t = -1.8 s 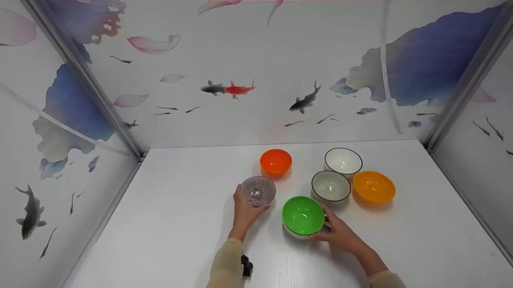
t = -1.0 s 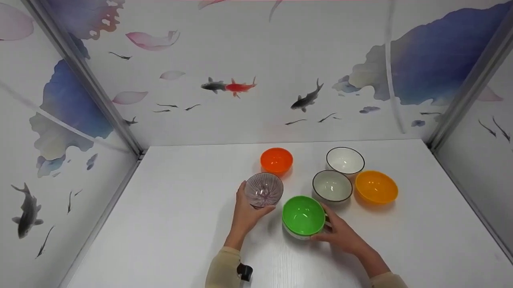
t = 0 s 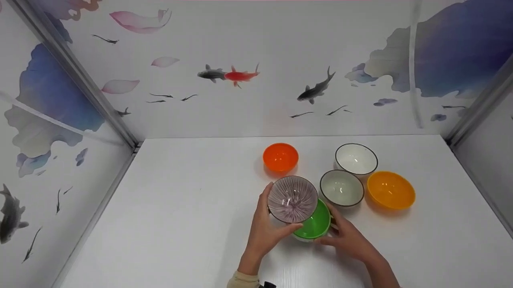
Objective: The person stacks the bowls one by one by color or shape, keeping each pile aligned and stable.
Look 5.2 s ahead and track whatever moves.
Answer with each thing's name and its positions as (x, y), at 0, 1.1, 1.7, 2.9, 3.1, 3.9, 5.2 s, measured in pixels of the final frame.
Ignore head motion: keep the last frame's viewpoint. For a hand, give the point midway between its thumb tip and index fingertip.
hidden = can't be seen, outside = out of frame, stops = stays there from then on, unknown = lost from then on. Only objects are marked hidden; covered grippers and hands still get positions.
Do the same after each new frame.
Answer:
purple striped bowl: (293, 199) (305, 207) (308, 210) stops
left hand: (291, 201) (303, 207) (304, 211) (304, 215) stops
right hand: (320, 217) (327, 210) (329, 217) (348, 203) (356, 199) (352, 201) (341, 189)

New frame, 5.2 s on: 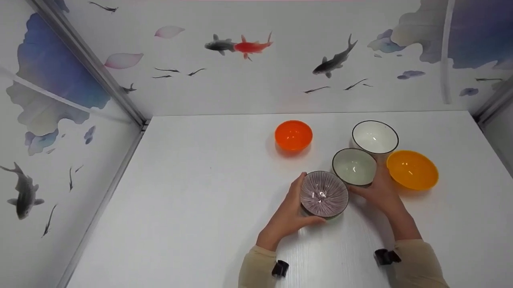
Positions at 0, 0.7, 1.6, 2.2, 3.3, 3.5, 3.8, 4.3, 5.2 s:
purple striped bowl: (324, 194) (324, 194) (324, 194) (323, 194) (313, 205) (312, 206) hidden hidden hidden
gray-green bowl with dark rim: (354, 168) (356, 173) (366, 171) (360, 169) (333, 184) (330, 186) (328, 187) (325, 190) (323, 191)
right hand: (358, 169) (364, 177) (375, 175) (367, 173) (341, 185) (339, 187) (336, 189) (333, 192) unknown

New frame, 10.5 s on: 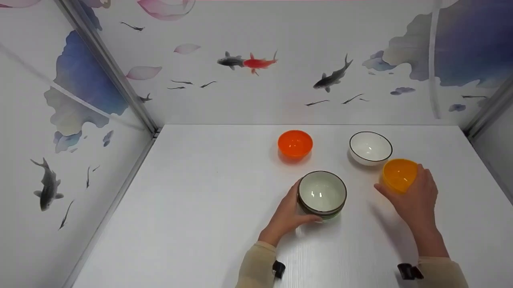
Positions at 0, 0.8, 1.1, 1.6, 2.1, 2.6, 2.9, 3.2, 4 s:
yellow plastic bowl: (402, 176) (402, 176) (402, 176) (401, 173) (398, 176) (397, 178) (394, 178) (393, 178) (376, 169)
right hand: (399, 175) (402, 173) (403, 173) (404, 171) (402, 175) (398, 179) (396, 180) (394, 178) (378, 167)

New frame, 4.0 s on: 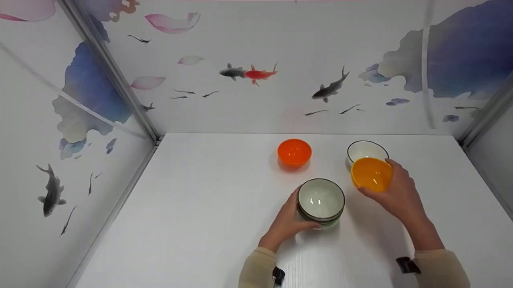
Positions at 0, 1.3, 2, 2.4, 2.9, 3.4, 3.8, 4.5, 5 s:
yellow plastic bowl: (373, 176) (324, 190) (319, 196) stops
right hand: (375, 174) (326, 187) (321, 193) (321, 193) (328, 184) (358, 155) (374, 147) (375, 151) (372, 156)

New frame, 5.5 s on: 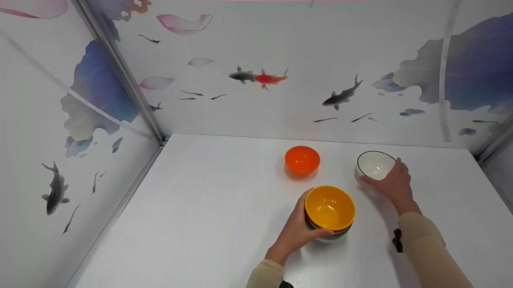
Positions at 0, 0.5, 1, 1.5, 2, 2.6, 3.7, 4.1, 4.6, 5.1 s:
white bowl with black rim: (376, 166) (376, 166) (376, 168) (374, 165) (364, 161) (342, 175) (331, 196) (330, 200) stops
right hand: (382, 169) (383, 169) (383, 171) (381, 168) (371, 163) (348, 175) (336, 195) (335, 199) stops

